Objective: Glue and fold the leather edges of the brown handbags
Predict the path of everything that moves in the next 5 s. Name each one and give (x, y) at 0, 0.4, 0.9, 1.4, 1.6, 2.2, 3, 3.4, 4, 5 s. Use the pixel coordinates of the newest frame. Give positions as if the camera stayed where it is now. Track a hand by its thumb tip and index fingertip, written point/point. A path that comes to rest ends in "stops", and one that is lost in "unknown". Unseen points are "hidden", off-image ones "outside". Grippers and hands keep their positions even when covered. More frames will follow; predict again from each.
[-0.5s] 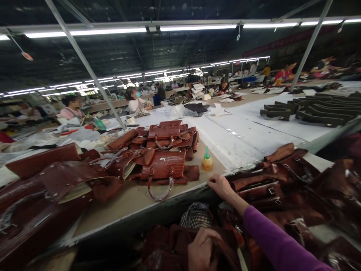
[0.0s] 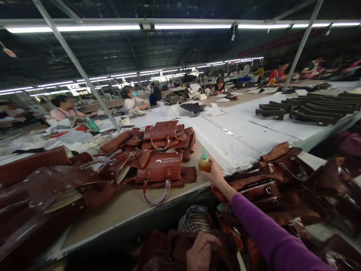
yellow glue bottle with green nozzle: (205, 164) (209, 163) (317, 250) outside outside outside outside outside hidden (294, 265)
brown leather handbag: (183, 252) outside outside outside outside outside outside outside outside (199, 270)
right hand: (204, 168)/(206, 162) (208, 163)/(205, 161) (326, 245)/(304, 225) outside/(316, 263) outside outside outside outside unknown

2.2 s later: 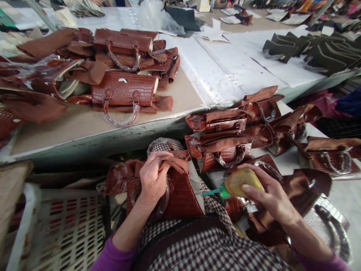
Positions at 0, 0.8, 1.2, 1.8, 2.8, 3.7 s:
yellow glue bottle with green nozzle: (241, 184) (243, 190) (260, 181) hidden (231, 163) (231, 171)
brown leather handbag: (165, 189) (165, 190) (161, 188) (151, 172) (149, 166) (151, 169)
left hand: (168, 159)/(172, 164) (169, 158)/(173, 163) (157, 152)/(161, 155) (157, 176)/(159, 180) (143, 176)/(148, 190) (143, 189)/(148, 198)
right hand: (243, 186)/(240, 171) (243, 193)/(238, 176) (269, 178)/(257, 171) unknown

